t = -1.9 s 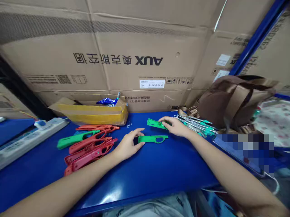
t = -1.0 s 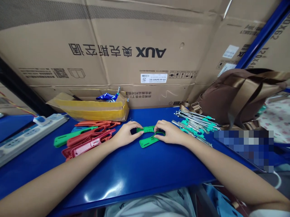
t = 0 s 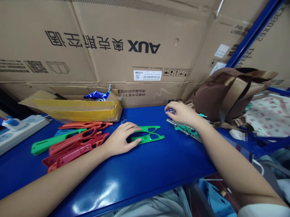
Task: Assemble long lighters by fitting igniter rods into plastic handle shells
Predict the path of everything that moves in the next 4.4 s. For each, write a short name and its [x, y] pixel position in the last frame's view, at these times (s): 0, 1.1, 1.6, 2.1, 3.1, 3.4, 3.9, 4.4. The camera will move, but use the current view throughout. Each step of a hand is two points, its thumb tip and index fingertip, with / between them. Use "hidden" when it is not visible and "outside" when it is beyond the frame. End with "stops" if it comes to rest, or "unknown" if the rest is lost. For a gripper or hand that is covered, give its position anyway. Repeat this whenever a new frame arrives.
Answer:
green plastic handle shell half: [148, 139] [145, 133] [145, 134] [142, 137] stops
metal igniter rod with white wires: hidden [187, 111] [162, 111] [152, 126] [156, 127] [154, 129] [155, 131] [155, 137]
left hand: [141, 140]/[144, 132] [139, 139]/[142, 133] [139, 138]/[144, 134] [133, 129]/[130, 123] [139, 136]/[139, 129] [139, 135]/[140, 126] [139, 134]/[142, 131] [140, 136]/[143, 134]
right hand: [168, 114]/[166, 112] [186, 113]/[186, 112] [164, 114]/[164, 113] [152, 127]/[153, 125] [159, 129]/[156, 128] [157, 132]/[152, 130] [157, 133]/[153, 132] [155, 139]/[152, 139]

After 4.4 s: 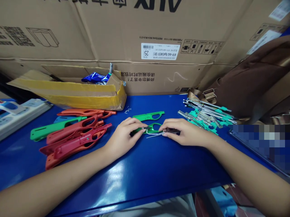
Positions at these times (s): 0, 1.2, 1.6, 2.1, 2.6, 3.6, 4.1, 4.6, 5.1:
metal igniter rod with white wires: [164, 133] [168, 138] [167, 128] [168, 127] [167, 127] [168, 126] [170, 127] [168, 129] [163, 129]
left hand: [145, 129]/[149, 127] [148, 133]/[150, 130] [145, 130]/[148, 131] [146, 129]/[148, 129] [146, 129]/[149, 127] [148, 134]/[151, 127] [149, 134]/[150, 128] [147, 132]/[148, 126] [147, 132]/[148, 127]
right hand: [163, 135]/[159, 134] [171, 139]/[173, 140] [171, 129]/[170, 130] [171, 127]/[171, 129] [172, 127]/[171, 129] [171, 126]/[170, 128] [172, 127]/[172, 129] [172, 127]/[174, 131] [163, 133]/[163, 137]

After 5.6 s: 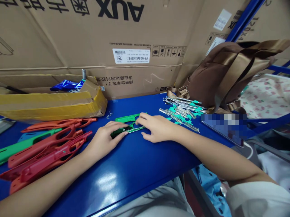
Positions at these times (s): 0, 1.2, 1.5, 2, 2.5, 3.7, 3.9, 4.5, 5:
green plastic handle shell half: [127, 130] [127, 131] [128, 132] [128, 132] [129, 132] [128, 138] stops
metal igniter rod with white wires: [144, 127] [142, 129] [143, 129] [143, 129] [146, 127] [141, 134] [142, 134] stops
left hand: [129, 132]/[129, 128] [128, 133]/[129, 131] [126, 132]/[128, 131] [126, 131]/[128, 130] [126, 132]/[130, 131] [131, 141]/[134, 132] [132, 141]/[133, 129] stops
right hand: [143, 132]/[139, 125] [139, 127]/[139, 125] [139, 133]/[137, 131] [139, 133]/[139, 133] [149, 126]/[147, 126] [137, 132]/[131, 132] [139, 132]/[131, 134] [142, 130]/[134, 133] [140, 133]/[133, 133]

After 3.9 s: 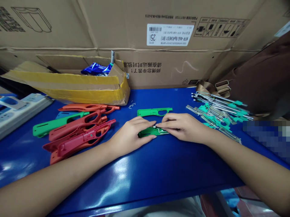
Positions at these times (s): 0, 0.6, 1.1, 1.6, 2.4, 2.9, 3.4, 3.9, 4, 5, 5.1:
metal igniter rod with white wires: [168, 131] [170, 132] [169, 132] [171, 133] [172, 135] [180, 132] [178, 130] [177, 130] stops
small teal plastic trigger: hidden hidden hidden hidden hidden hidden [205, 104] [177, 114] [177, 118] [184, 124] [184, 123]
right hand: [165, 128]/[155, 128] [168, 127]/[158, 128] [166, 130]/[156, 128] [166, 130]/[157, 129] [167, 132]/[159, 133] [188, 105]/[183, 105] [209, 104]/[204, 104] [177, 116]/[175, 115] [177, 121]/[174, 119] [180, 131]/[179, 132] [178, 130]/[180, 132]

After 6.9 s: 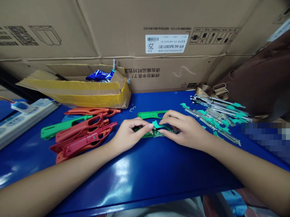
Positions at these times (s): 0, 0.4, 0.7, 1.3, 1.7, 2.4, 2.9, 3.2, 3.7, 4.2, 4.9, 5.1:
small teal plastic trigger: [156, 125] [162, 127] [163, 129] [159, 132] stops
left hand: [155, 127]/[153, 132] [152, 132]/[154, 128] stops
right hand: [161, 131]/[159, 127] [169, 128]/[168, 131] [170, 131]/[168, 134] [167, 133]/[166, 138] [166, 134]/[167, 137] [166, 135]/[167, 138] [166, 134]/[167, 137] [167, 134]/[167, 137] [166, 134]/[167, 137] [166, 134]/[167, 136] [166, 132]/[166, 134] [166, 132]/[165, 133]

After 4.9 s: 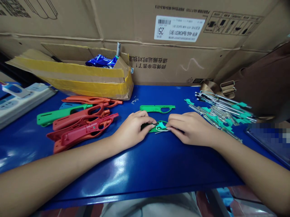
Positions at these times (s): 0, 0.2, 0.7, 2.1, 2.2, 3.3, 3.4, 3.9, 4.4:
metal igniter rod with white wires: [169, 130] [169, 130] [168, 130] hidden hidden [178, 126] [178, 126] [178, 126] [170, 129]
left hand: [154, 125]/[157, 125] [154, 125]/[157, 125] [154, 125]/[157, 125] [153, 131]/[163, 129] [153, 131]/[163, 129] [151, 129]/[163, 125] stops
right hand: [170, 127]/[169, 129] [169, 126]/[167, 128] [169, 129]/[167, 131] [167, 133]/[162, 131] [166, 133]/[164, 133] [185, 126]/[183, 128] [184, 126]/[183, 129] [180, 126]/[176, 126] [170, 129]/[169, 131]

